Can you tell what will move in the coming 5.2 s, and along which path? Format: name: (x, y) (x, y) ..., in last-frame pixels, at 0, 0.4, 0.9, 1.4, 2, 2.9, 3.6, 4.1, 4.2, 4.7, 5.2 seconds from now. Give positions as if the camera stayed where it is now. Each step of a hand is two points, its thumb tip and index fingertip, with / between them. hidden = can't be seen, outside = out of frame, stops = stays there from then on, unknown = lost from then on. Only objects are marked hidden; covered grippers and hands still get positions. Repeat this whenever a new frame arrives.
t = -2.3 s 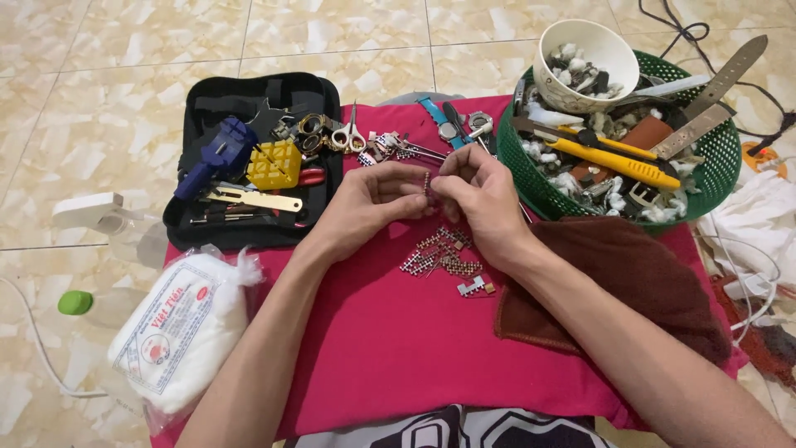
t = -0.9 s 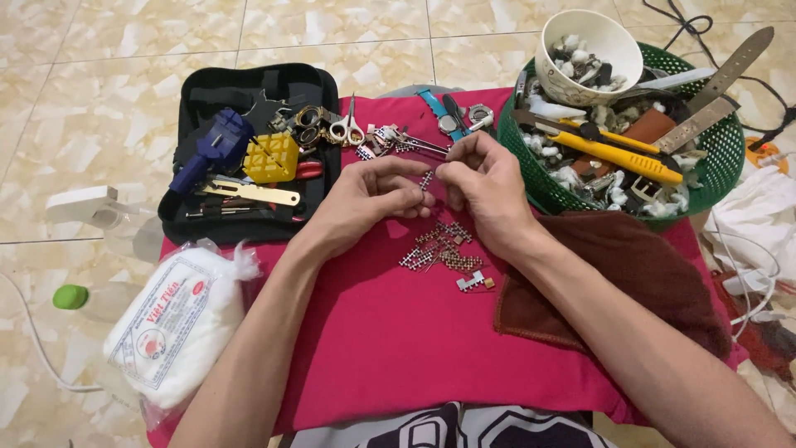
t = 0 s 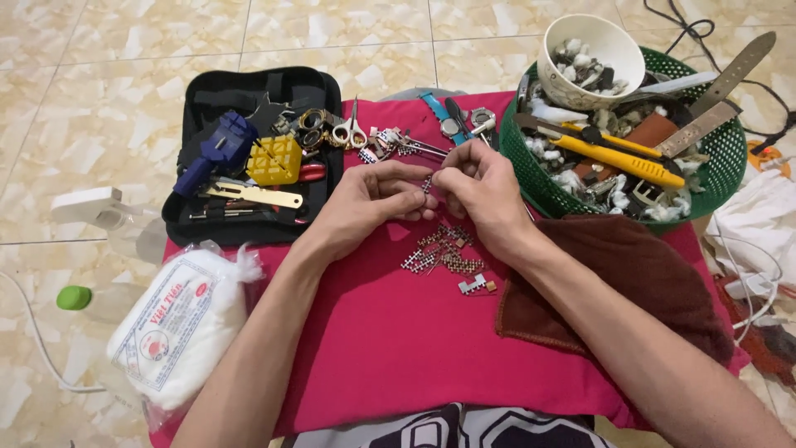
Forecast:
right hand: (440, 173)/(444, 171) (442, 174)/(439, 192) (440, 178)/(436, 195) (439, 177)/(436, 194) (439, 172)/(444, 185) (440, 167)/(444, 184) (438, 168)/(444, 185) (436, 169)/(443, 187) (431, 178)/(440, 196) stops

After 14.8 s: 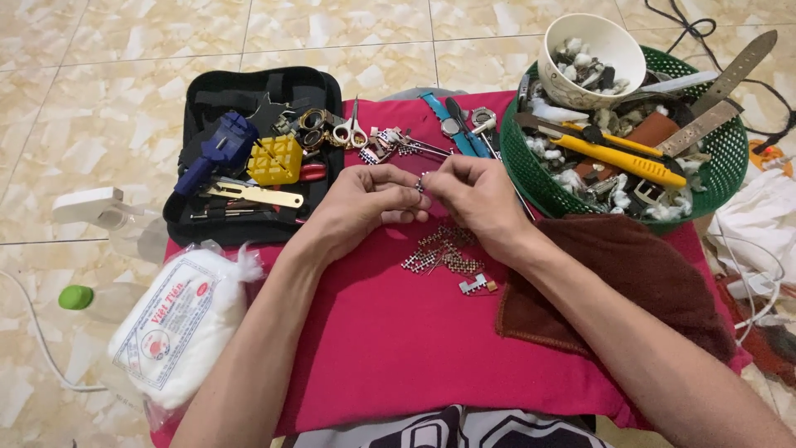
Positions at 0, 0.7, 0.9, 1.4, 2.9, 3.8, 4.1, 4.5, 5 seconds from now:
short metal watch band link piece: (420, 185) (420, 185) (421, 184) (413, 169) (408, 155) stops
metal tweezers with cotton wad tip: (428, 148) (428, 148) (428, 148) (428, 148) (428, 151) (440, 165) (445, 161) (440, 166) (439, 168)
small dark sandpaper piece: hidden hidden hidden (429, 181) (445, 210) stops
left hand: (412, 190)/(419, 189) (411, 191)/(418, 189) (411, 192)/(418, 189) (408, 179)/(413, 173) (403, 169)/(407, 146) (404, 167)/(406, 155) stops
right hand: (428, 176)/(434, 194) (429, 177)/(434, 199) (429, 178)/(434, 200) (432, 172)/(434, 196) (447, 164)/(447, 154) (464, 175)/(469, 167) (467, 173)/(475, 168) (463, 177)/(468, 171) (462, 178)/(463, 170)

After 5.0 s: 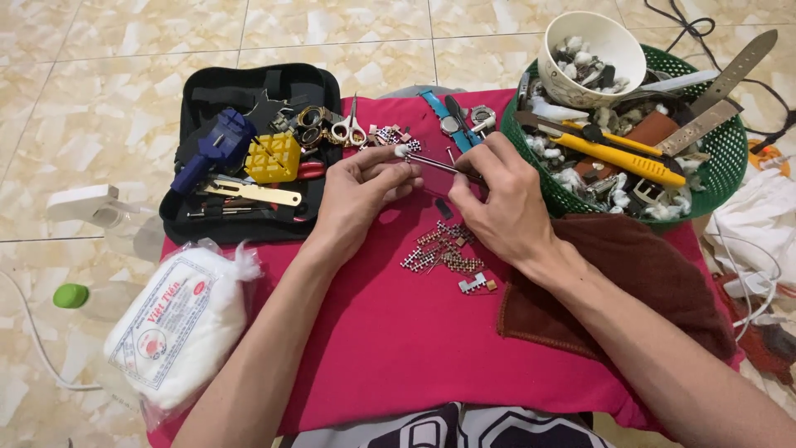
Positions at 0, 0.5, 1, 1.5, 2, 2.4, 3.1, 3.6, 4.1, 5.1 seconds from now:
short metal watch band link piece: (405, 157) (405, 153) (405, 157) (405, 156) (407, 155) (407, 155) (409, 149) (406, 148) (410, 148) (431, 172)
metal tweezers with cotton wad tip: (438, 164) (444, 161) (441, 167) (441, 165) (442, 163) (442, 162) (424, 155) stops
left hand: (403, 164)/(404, 150) (400, 161)/(402, 147) (393, 153)/(404, 152) (394, 154)/(405, 150) (400, 158)/(407, 151) (401, 161)/(406, 156) (400, 161)/(404, 153) (397, 160)/(402, 149) (401, 164)/(404, 152) (417, 176)/(423, 165)
right hand: (461, 174)/(462, 167) (467, 173)/(470, 165) (463, 177)/(466, 168) (466, 176)/(465, 168) (462, 176)/(466, 166) (462, 174)/(467, 166) (432, 163)/(432, 152) (444, 207)/(439, 193) (449, 208)/(450, 196) (448, 178)/(446, 169)

